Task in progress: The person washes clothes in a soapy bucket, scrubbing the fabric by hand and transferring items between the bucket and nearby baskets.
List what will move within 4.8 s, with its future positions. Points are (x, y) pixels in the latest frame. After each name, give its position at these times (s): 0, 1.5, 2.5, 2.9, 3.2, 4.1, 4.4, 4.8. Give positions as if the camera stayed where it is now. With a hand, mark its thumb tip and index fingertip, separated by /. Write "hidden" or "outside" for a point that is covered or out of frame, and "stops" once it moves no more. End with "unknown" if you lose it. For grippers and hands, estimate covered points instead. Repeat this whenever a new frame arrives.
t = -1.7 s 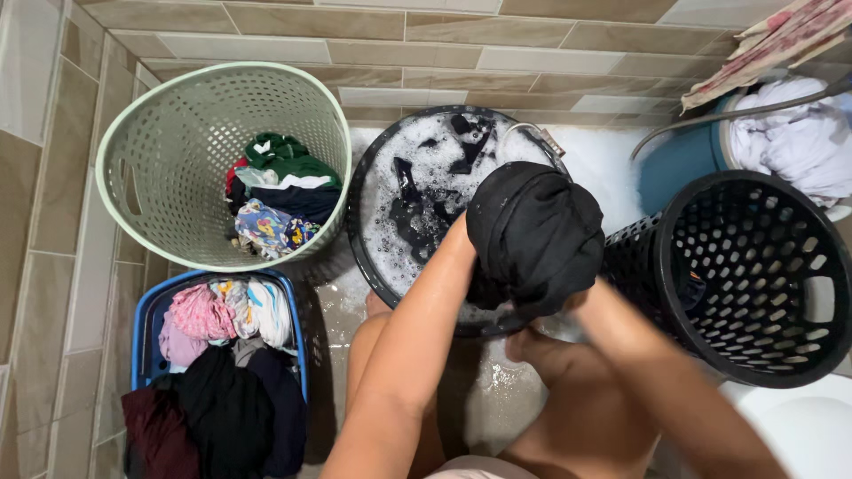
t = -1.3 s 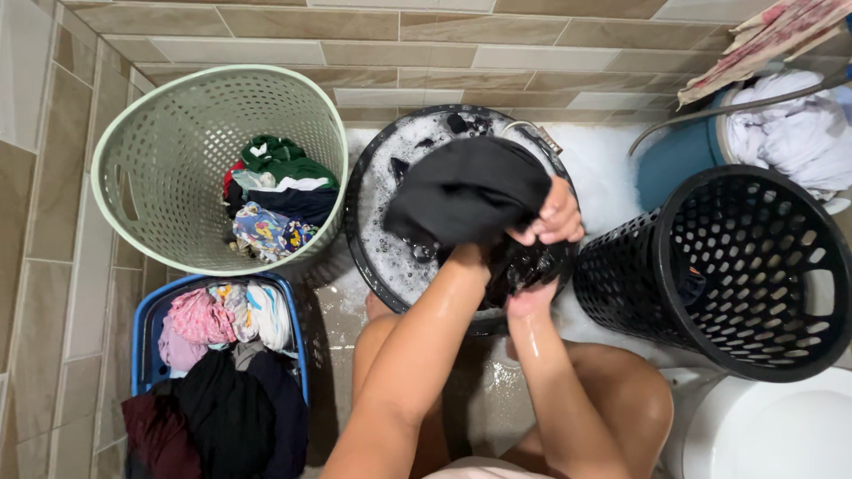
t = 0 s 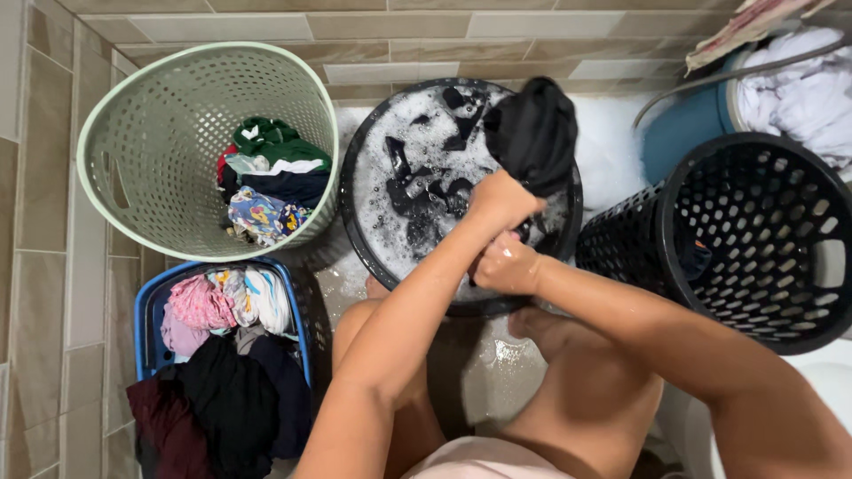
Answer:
black garment: (530, 153) (713, 271) hidden hidden hidden hidden hidden hidden
dark navy garment: hidden hidden (465, 244) (476, 212) (537, 188) (426, 233) (414, 197) (425, 171)
left hand: (544, 205)/(519, 191) (631, 214)/(637, 166) (408, 260)/(424, 222) (477, 235)/(469, 183) (453, 219)/(441, 185) (439, 247)/(413, 253) (416, 189)/(435, 206) (428, 181)/(437, 198)
right hand: (483, 267)/(482, 257) (628, 203)/(628, 190) (465, 254)/(473, 242) (476, 193)/(478, 189) (543, 135)/(561, 118) (444, 231)/(465, 218) (415, 218)/(426, 203) (428, 167)/(437, 167)

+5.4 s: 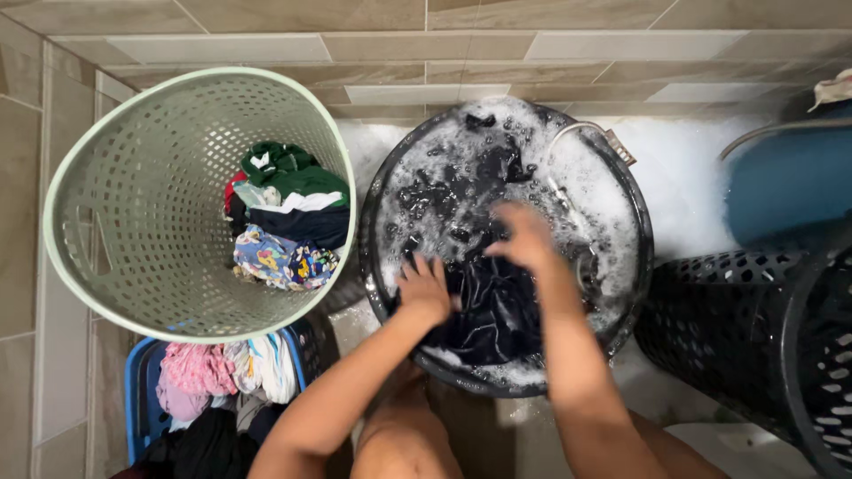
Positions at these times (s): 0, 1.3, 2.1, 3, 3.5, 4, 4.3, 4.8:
dark navy garment: (486, 306) (513, 248) (474, 244) (480, 267) (475, 268) (597, 277) (566, 251) (555, 233)
left hand: (463, 297)/(432, 257) (449, 263)/(447, 228) (452, 269)/(451, 267) (477, 314)/(464, 251) (456, 306)/(440, 287) (521, 278)/(472, 203) (507, 178)/(512, 155) (511, 206)/(526, 193)
right hand: (491, 258)/(493, 220) (583, 255)/(606, 238) (515, 268)/(515, 256) (491, 275)/(492, 255) (497, 263)/(506, 258) (745, 266)/(727, 268) (704, 315)/(696, 298) (630, 227)/(600, 193)

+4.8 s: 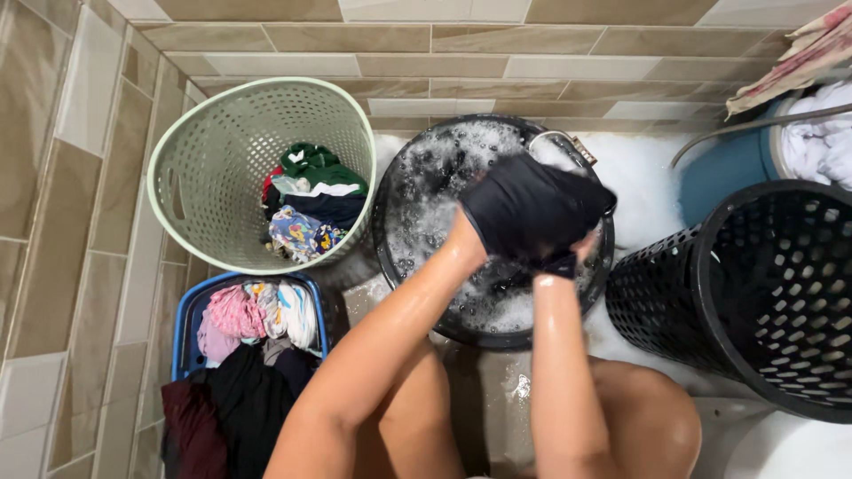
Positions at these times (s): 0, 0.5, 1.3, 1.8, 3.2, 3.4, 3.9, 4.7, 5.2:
dark navy garment: (535, 209) (565, 157) (521, 227) (547, 216) (539, 245) (578, 248) (791, 314) hidden hidden
left hand: (499, 184)/(510, 175) (478, 162)/(508, 159) (520, 177)/(520, 176) (545, 181)/(543, 183) (539, 221)/(540, 216) (566, 197)/(569, 199) (769, 265)/(749, 223) (459, 268)/(450, 235) (440, 273)/(435, 254)
right hand: (596, 204)/(571, 179) (643, 150)/(627, 130) (494, 282)/(492, 275) (596, 226)/(539, 216) (531, 293)/(532, 294) (625, 248)/(625, 250) (817, 347)/(807, 340) (497, 202)/(515, 175) (480, 253)/(495, 246)

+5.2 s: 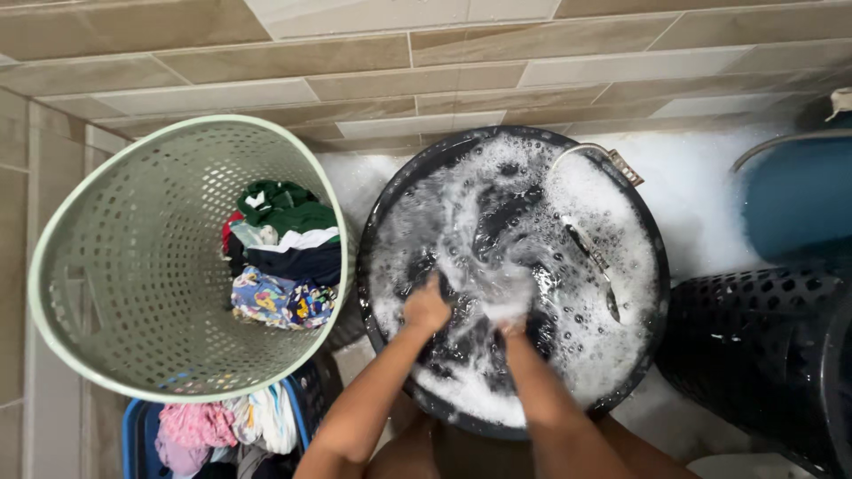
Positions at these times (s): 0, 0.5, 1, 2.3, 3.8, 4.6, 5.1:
dark navy-black garment: (473, 313) (479, 283) (499, 260) (647, 330) (558, 309) (529, 345) (656, 292)
left hand: (445, 307)/(437, 282) (462, 248)/(481, 254) (427, 254)/(410, 236) (530, 270)/(485, 208) (544, 292)/(534, 234) (526, 298)/(522, 293) (587, 255)/(593, 259)
right hand: (489, 285)/(505, 272) (430, 302)/(432, 303) (579, 214)/(592, 202) (832, 414)/outside (631, 282)/(593, 257) (463, 417)/(456, 399) (792, 296)/(765, 279)

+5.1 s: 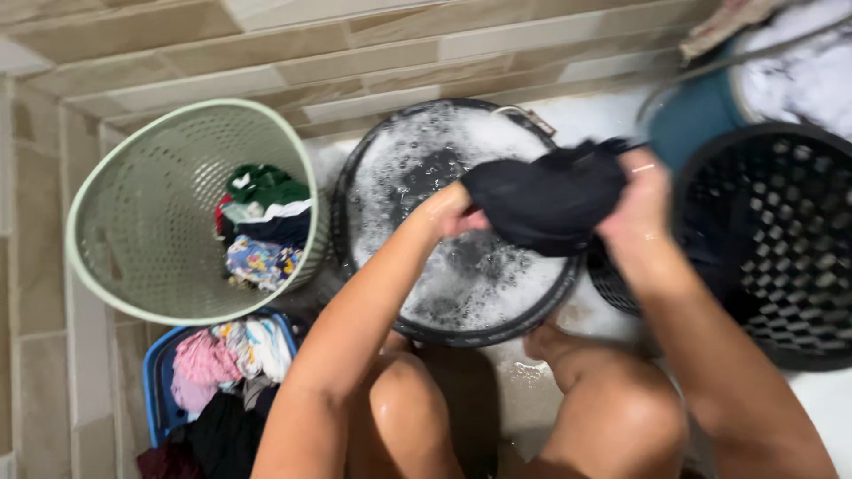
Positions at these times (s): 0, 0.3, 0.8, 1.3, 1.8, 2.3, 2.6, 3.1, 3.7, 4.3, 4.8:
dark navy-black garment: (549, 197) (821, 182) (687, 238) hidden hidden hidden hidden hidden hidden hidden hidden
bundle of green, navy, white and floral clothes: (268, 225) (268, 225) (268, 225) (268, 225) (268, 225) (273, 221) (277, 220) (171, 237) (439, 153) (439, 222) (468, 268)
pale green laundry basket: (194, 212) (194, 212) (194, 212) (194, 212) (191, 218) (166, 214) (162, 215) (167, 230) (163, 232) (163, 232) (169, 225)
left hand: (498, 182)/(505, 186) (645, 190)/(653, 145) (594, 244)/(605, 227) (362, 198)/(360, 179) (255, 257)/(246, 230) (303, 220)/(313, 188) (307, 244)/(304, 208) (215, 247)/(187, 194) (416, 195)/(386, 112) (352, 196)/(349, 165) (270, 262)/(246, 210)
right hand: (622, 166)/(603, 158) outside (710, 236)/(746, 227) (375, 220)/(364, 196) (284, 248)/(304, 245) (276, 247)/(288, 245) (278, 247)/(290, 248) (289, 253)/(301, 252) (473, 152)/(449, 141) (439, 189)/(448, 164) (260, 238)/(258, 227)

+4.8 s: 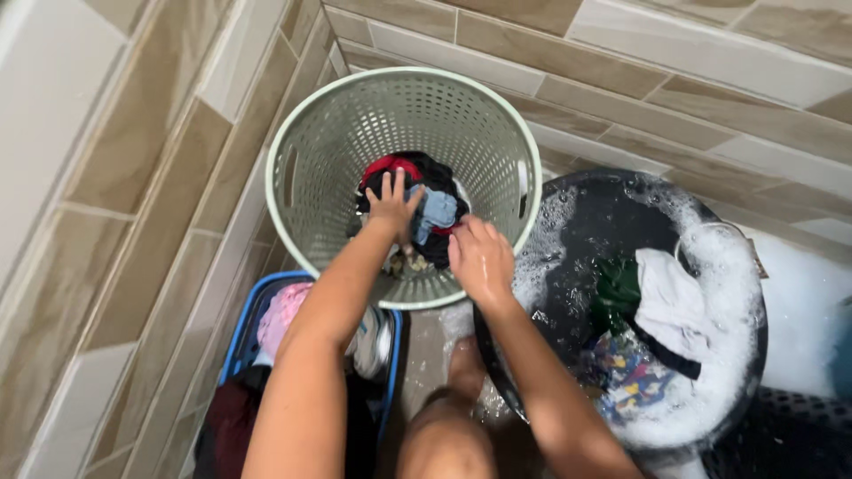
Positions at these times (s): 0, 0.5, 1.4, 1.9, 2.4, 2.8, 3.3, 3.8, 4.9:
bundle of light blue, red and black clothes: (419, 200) (420, 201) (415, 175) (690, 263) (617, 311) (595, 302) (617, 286) stops
small black and grey sock: hidden hidden hidden hidden hidden (462, 281) (485, 264) (416, 187) (416, 187)
camouflage garment: (406, 261) (406, 261) (406, 261) (406, 261) (406, 261) (406, 261) (406, 261) (405, 247) (585, 331)
pale green laundry basket: (403, 188) (402, 177) (391, 190) (391, 190) (391, 190) (391, 190) (391, 190) (400, 177) (385, 187)
left hand: (409, 245)/(419, 186) (410, 241)/(428, 181) (407, 210)/(399, 169) (638, 318)/(647, 254) (567, 302)/(555, 250) (475, 313)/(478, 303) (452, 262)/(478, 258) (403, 232)/(407, 216) (565, 299)/(554, 278)
right hand: (451, 240)/(455, 228) (451, 235)/(462, 235) (473, 226)/(486, 180) (757, 316)/(727, 276) (725, 355)/(716, 351) (658, 351)/(670, 342) (522, 285)/(522, 272) (459, 248)/(459, 241) (676, 329)/(651, 300)

